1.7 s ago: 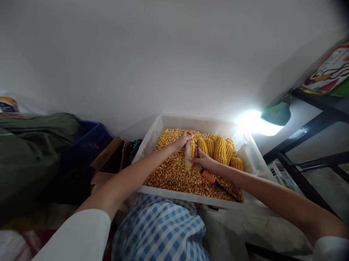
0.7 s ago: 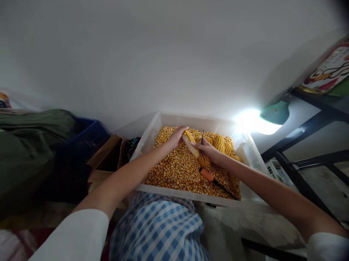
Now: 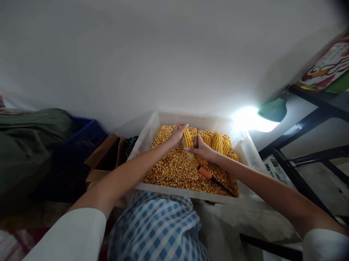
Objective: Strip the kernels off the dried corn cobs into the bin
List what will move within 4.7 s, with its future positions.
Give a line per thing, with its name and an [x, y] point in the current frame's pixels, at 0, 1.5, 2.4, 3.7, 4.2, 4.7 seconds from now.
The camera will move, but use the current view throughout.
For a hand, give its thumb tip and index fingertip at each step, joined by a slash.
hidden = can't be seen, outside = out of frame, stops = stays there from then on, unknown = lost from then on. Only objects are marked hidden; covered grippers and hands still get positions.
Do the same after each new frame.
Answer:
partly shelled corn cob: [188, 141] [187, 143] [185, 146] stops
small green-handled screwdriver: [197, 141] [195, 142] [191, 146] [191, 147] [193, 146] [195, 145]
right hand: [187, 149]/[195, 144] [189, 153]/[188, 144] [186, 156]/[189, 151] [183, 159]/[187, 150] [184, 155]/[189, 149] [186, 152]/[190, 148]

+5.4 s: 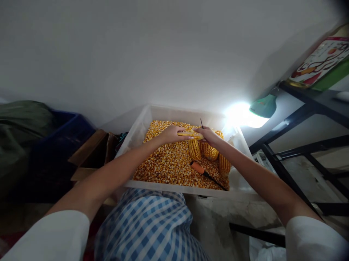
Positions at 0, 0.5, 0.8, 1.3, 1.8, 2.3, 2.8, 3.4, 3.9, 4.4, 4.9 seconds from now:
partly shelled corn cob: [190, 135] [190, 137] [191, 138] [190, 138] [191, 145] [194, 147] [188, 140] [184, 143] stops
small green-handled screwdriver: [202, 125] [200, 126] [201, 124] [198, 125] hidden hidden hidden [203, 158] stops
left hand: [188, 138]/[184, 137] [192, 140]/[187, 140] [194, 137]/[186, 142] [187, 147]/[183, 142] [188, 152]/[191, 144] [192, 155]/[195, 147] [185, 145]/[183, 140] [181, 148]/[182, 142] [181, 147]/[182, 142] [181, 147]/[181, 142] [184, 149]/[185, 140]
right hand: [193, 129]/[197, 132] [191, 131]/[197, 133] [193, 128]/[200, 131] [195, 126]/[198, 134] [188, 136]/[191, 141] [190, 134]/[195, 144] [188, 139]/[190, 145] [185, 140]/[185, 146] [186, 140]/[185, 146] [186, 138]/[184, 143] [188, 137]/[189, 144]

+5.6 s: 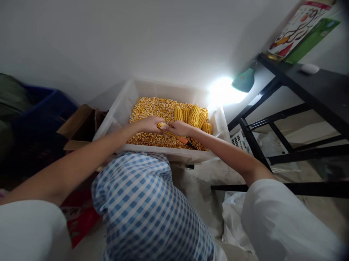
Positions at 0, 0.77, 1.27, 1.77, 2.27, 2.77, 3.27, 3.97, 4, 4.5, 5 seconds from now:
partly shelled corn cob: [167, 129] [168, 123] [167, 110] [175, 113] [172, 112] [174, 113] [174, 114] [179, 116] [179, 116] [177, 116] [164, 101]
left hand: [165, 134]/[164, 128] [165, 127]/[165, 117] [168, 115]/[167, 108] [171, 116]/[170, 106] [173, 118]/[171, 109] [175, 118]/[173, 108] [176, 118]/[174, 110] [177, 121]/[179, 106] [177, 121]/[179, 106] [176, 120]/[176, 108] [160, 89]/[161, 93]
right hand: [163, 129]/[171, 131] [163, 117]/[168, 124] [166, 105]/[171, 115] [173, 101]/[173, 113] [169, 106]/[175, 117] [169, 103]/[172, 113] [168, 103]/[170, 113] [174, 98]/[172, 109] [174, 98]/[171, 109] [172, 100]/[167, 107] [172, 99]/[164, 108]

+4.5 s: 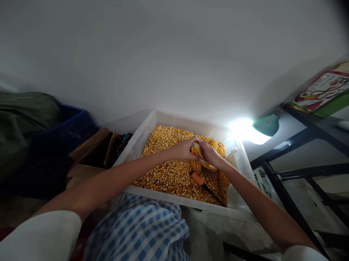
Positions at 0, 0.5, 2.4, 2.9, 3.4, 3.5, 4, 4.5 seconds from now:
partly shelled corn cob: [202, 157] [189, 139] [179, 147] [179, 147] [174, 147] [175, 148] [174, 149] [175, 154]
small green-handled screwdriver: [203, 170] [203, 170] [203, 170] [203, 170] [203, 170] [203, 170] [201, 163] [186, 152]
left hand: [201, 161]/[201, 147] [188, 128]/[186, 129] unknown
right hand: [198, 140]/[191, 144] [199, 139]/[187, 145] [182, 154]/[180, 158] [187, 149]/[180, 154] [200, 161]/[201, 157] [202, 168]/[203, 161] [202, 162]/[201, 160] [192, 147]/[192, 149]

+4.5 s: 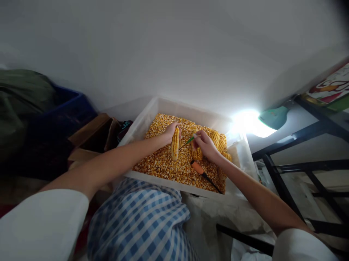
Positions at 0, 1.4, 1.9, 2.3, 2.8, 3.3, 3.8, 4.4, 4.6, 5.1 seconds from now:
small green-handled screwdriver: [189, 141] [187, 144] [189, 145] [186, 149] [182, 157] [184, 148] [186, 149] [187, 146] stops
left hand: [180, 124]/[179, 127] [186, 126]/[186, 132] [186, 125]/[186, 132] [176, 123]/[176, 130] [175, 123]/[176, 131] [179, 118]/[181, 131] [183, 118]/[184, 132] [183, 120]/[184, 134] [182, 120]/[184, 134] [180, 121]/[181, 135]
right hand: [195, 136]/[194, 139] [184, 144]/[186, 147] [185, 142]/[187, 146] [182, 153]/[184, 152] [181, 162]/[181, 159] [182, 147]/[184, 150] stops

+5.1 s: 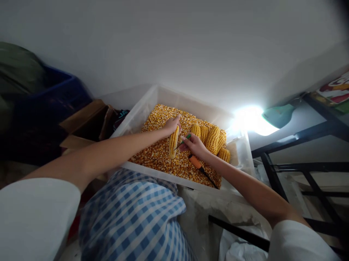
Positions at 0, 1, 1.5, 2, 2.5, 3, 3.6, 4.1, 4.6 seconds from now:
partly shelled corn cob: [174, 141] [173, 141] [173, 131] [176, 136] [172, 131] [172, 131] [171, 133] stops
small green-handled screwdriver: [185, 139] [181, 140] [182, 134] [180, 146] [179, 143] [178, 144] [181, 139] [179, 135] [178, 138]
left hand: [180, 113]/[181, 128] [182, 113]/[181, 129] [185, 103]/[183, 121] [195, 115]/[190, 129] [183, 104]/[181, 120] [183, 104]/[180, 120] [181, 104]/[179, 120] [176, 104]/[176, 119] [178, 104]/[176, 119]
right hand: [182, 138]/[184, 141] [179, 137]/[181, 142] [178, 137]/[180, 138] [179, 149]/[182, 151] [179, 145]/[183, 147] [180, 145]/[181, 148] [182, 140]/[182, 142] [183, 137]/[185, 140] [185, 143]/[183, 144]

